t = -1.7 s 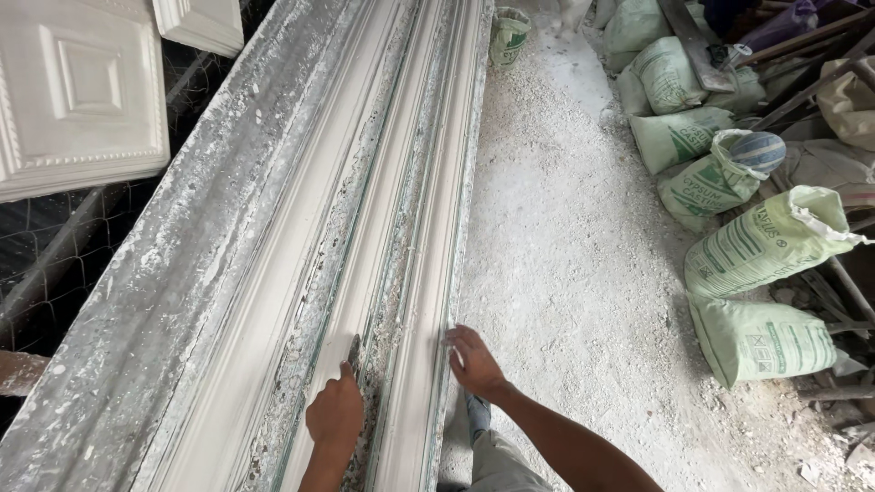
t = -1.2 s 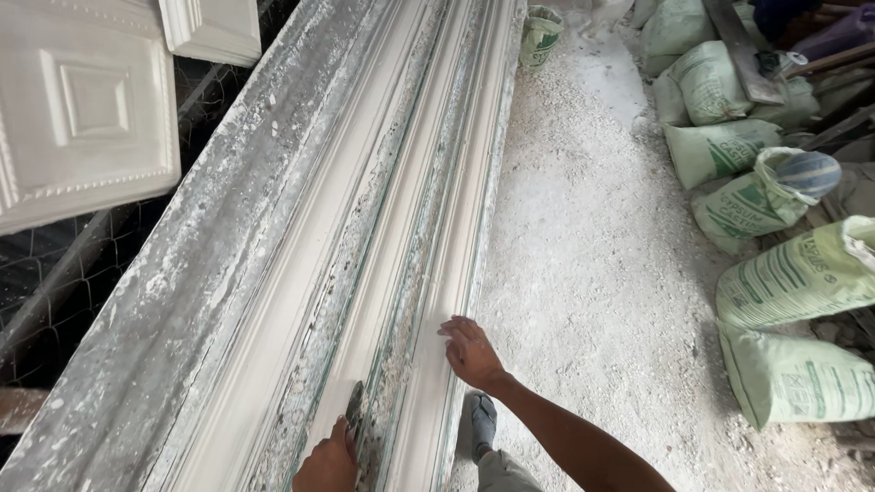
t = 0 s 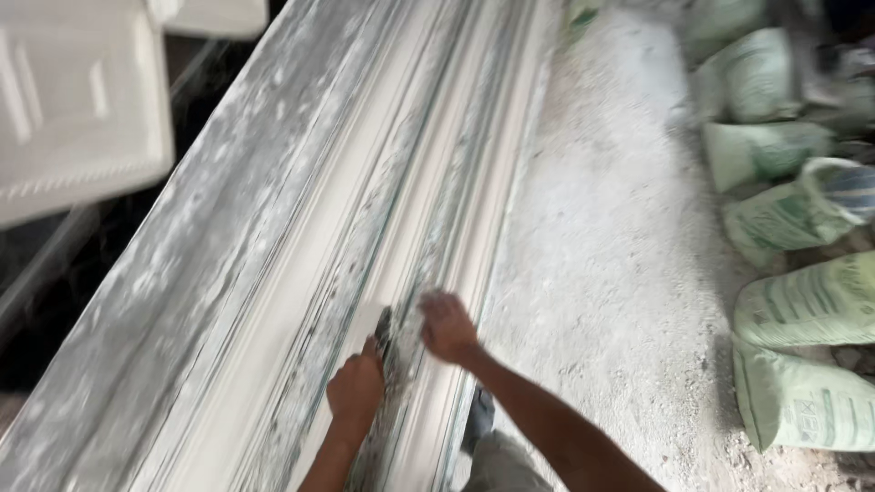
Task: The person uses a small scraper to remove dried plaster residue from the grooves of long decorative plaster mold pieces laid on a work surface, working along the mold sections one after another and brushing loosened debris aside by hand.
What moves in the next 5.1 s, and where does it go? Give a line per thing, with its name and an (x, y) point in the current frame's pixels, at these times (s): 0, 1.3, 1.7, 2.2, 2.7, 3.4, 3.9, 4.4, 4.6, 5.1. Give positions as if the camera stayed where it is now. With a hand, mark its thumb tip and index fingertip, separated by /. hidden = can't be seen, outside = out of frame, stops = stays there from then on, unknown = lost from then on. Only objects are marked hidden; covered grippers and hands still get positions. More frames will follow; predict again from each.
small metal scraper: (380, 339) (414, 231) (395, 283) (438, 191) (442, 197) (436, 192) (438, 195) (419, 238) (408, 271) (417, 240)
left hand: (377, 359)/(369, 340) (407, 242)/(406, 244) (390, 297)/(384, 289) (431, 195)/(429, 196) (439, 191)/(431, 196) (439, 195)/(427, 202) (439, 196)/(427, 207) (422, 245)/(413, 243) (416, 258)/(408, 256) (428, 221)/(422, 221)
right hand: (425, 322)/(420, 302) (429, 289)/(425, 277) (428, 289)/(425, 278) (428, 292)/(425, 276) (440, 278)/(434, 268) (466, 201)/(459, 181) (465, 202)/(459, 185) (460, 191)/(457, 174) stops

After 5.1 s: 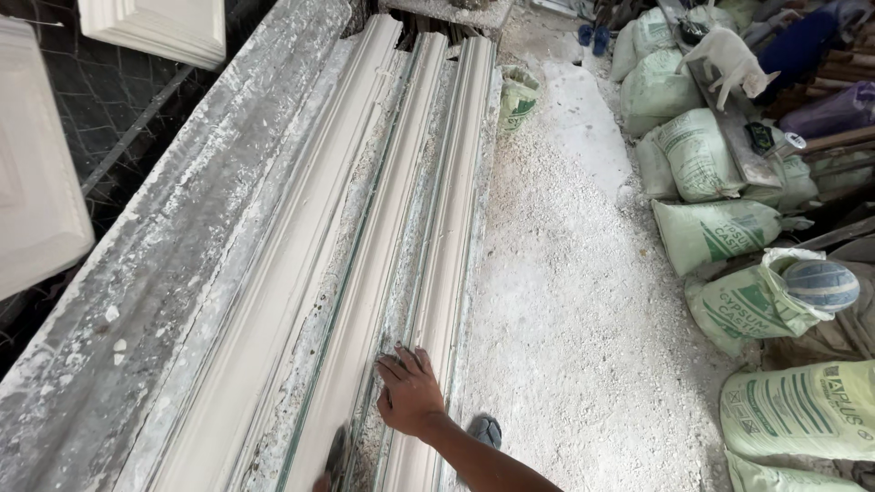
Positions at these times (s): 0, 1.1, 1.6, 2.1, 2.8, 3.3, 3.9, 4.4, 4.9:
small metal scraper: (334, 462) (353, 405) (367, 371) (350, 404) (372, 301) (361, 370) (359, 357) (380, 280) (389, 222)
left hand: (347, 433)/(341, 425) (344, 446)/(344, 416) (371, 387)/(364, 366) (347, 417)/(344, 401) (365, 312)/(365, 316) (360, 407)/(351, 379) (355, 391)/(353, 364) (374, 306)/(372, 293) (387, 238)/(386, 235)
right hand: (386, 392)/(380, 364) (386, 394)/(382, 362) (381, 393)/(377, 363) (393, 346)/(389, 327) (408, 323)/(401, 304) (410, 269)/(405, 247) (411, 268)/(407, 251) stops

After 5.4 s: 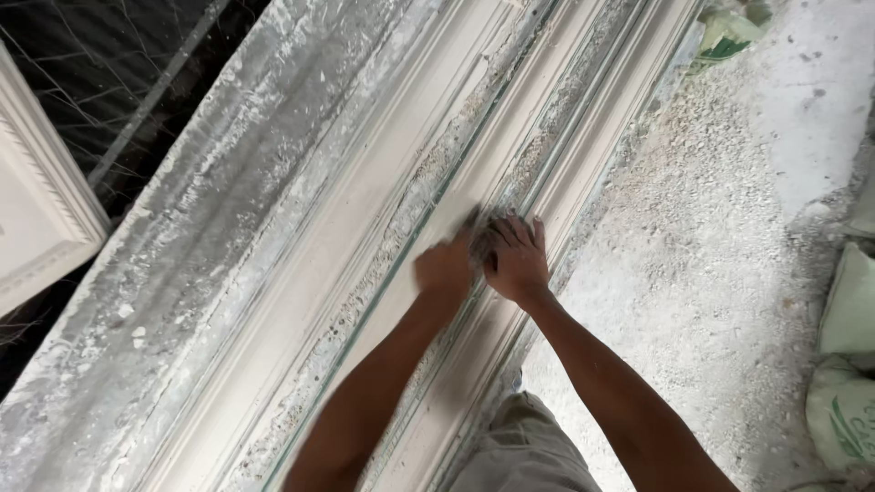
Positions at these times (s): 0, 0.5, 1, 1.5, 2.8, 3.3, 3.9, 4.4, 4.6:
small metal scraper: (468, 228) (444, 256) (435, 267) (460, 228) (482, 198) (405, 355) (421, 305) (488, 223) (488, 226)
left hand: (464, 266)/(457, 235) (433, 276)/(435, 265) (418, 299)/(422, 274) (442, 261)/(448, 236) (463, 236)/(469, 209) (379, 394)/(392, 354) (403, 346)/(414, 312) (475, 252)/(474, 222) (472, 258)/(473, 227)
right hand: (492, 260)/(492, 236) (494, 251)/(493, 231) (517, 197)/(516, 168) (521, 186)/(517, 159) (527, 188)/(526, 158) (527, 187)/(524, 161) (527, 184)/(523, 157) (539, 182)/(533, 156) (536, 186)/(531, 162)

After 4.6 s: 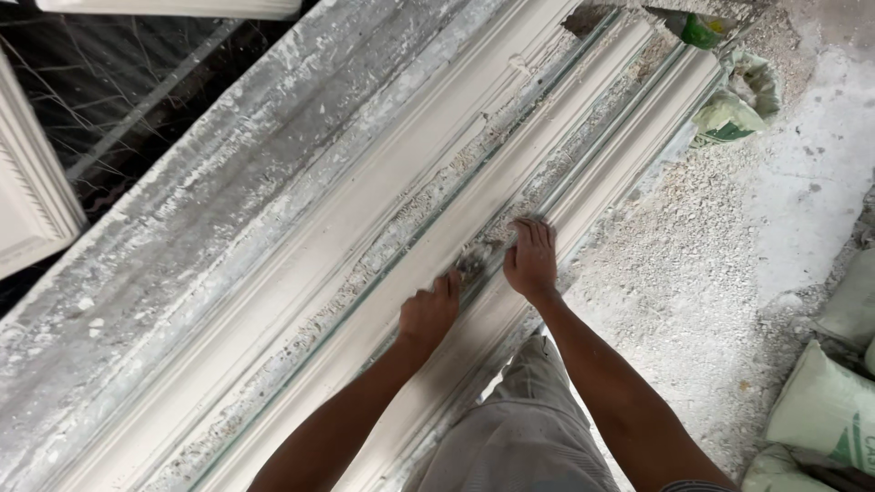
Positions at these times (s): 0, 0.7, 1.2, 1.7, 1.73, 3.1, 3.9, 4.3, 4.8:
small metal scraper: (462, 273) (443, 364) outside outside outside outside outside outside outside
left hand: (441, 302)/(448, 272) (470, 379)/(439, 377) outside outside outside outside outside outside outside
right hand: (514, 245)/(514, 222) (477, 300)/(472, 300) (419, 439)/(419, 433) outside outside outside outside outside outside

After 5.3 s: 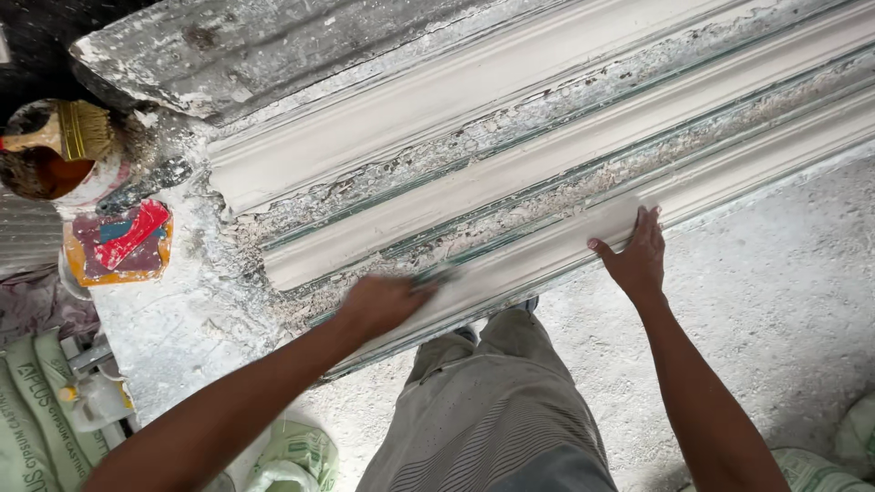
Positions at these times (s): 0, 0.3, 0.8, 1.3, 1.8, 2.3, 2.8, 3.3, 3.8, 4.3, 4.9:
small metal scraper: (429, 279) (513, 239) (532, 218) (439, 280) (498, 249) (566, 205) (591, 211) (496, 232) (528, 230) (639, 198) (619, 204)
left hand: (430, 300)/(435, 290) (503, 249)/(508, 243) (514, 239)/(522, 221) (403, 304)/(440, 281) (468, 273)/(494, 254) (549, 213)/(553, 208) (568, 231)/(562, 222) (487, 244)/(483, 237) (507, 248)/(528, 224) (612, 210)/(611, 212) (592, 220)/(607, 214)
right hand: (586, 242)/(647, 203) (586, 239)/(651, 198) (585, 242)/(648, 203) (580, 250)/(634, 218) (625, 236)/(685, 200) (625, 233)/(687, 195) (619, 233)/(675, 199) (624, 233)/(677, 198) (634, 234)/(688, 198) (631, 229)/(702, 195) (610, 241)/(671, 213)

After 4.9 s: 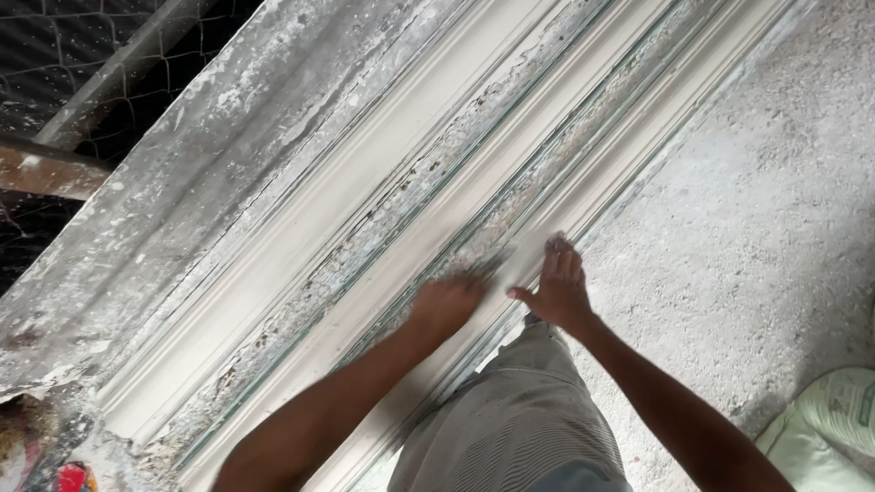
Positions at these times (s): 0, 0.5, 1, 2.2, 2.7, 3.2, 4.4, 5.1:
small metal scraper: (487, 269) (440, 302) (532, 197) (589, 169) (503, 247) (637, 97) (596, 151) (559, 181)
left hand: (469, 295)/(481, 283) (412, 340)/(432, 310) (520, 215)/(523, 199) (586, 195)/(583, 193) (468, 287)/(491, 252) (626, 121)/(621, 118) (577, 185)/(584, 159) (545, 213)/(551, 192)
right hand: (509, 291)/(553, 240) (574, 217)/(607, 162) (581, 213)/(617, 154) (587, 206)/(628, 146) (581, 209)/(622, 151) (616, 198)/(613, 176) (669, 108)/(693, 55) (667, 110)/(690, 55)

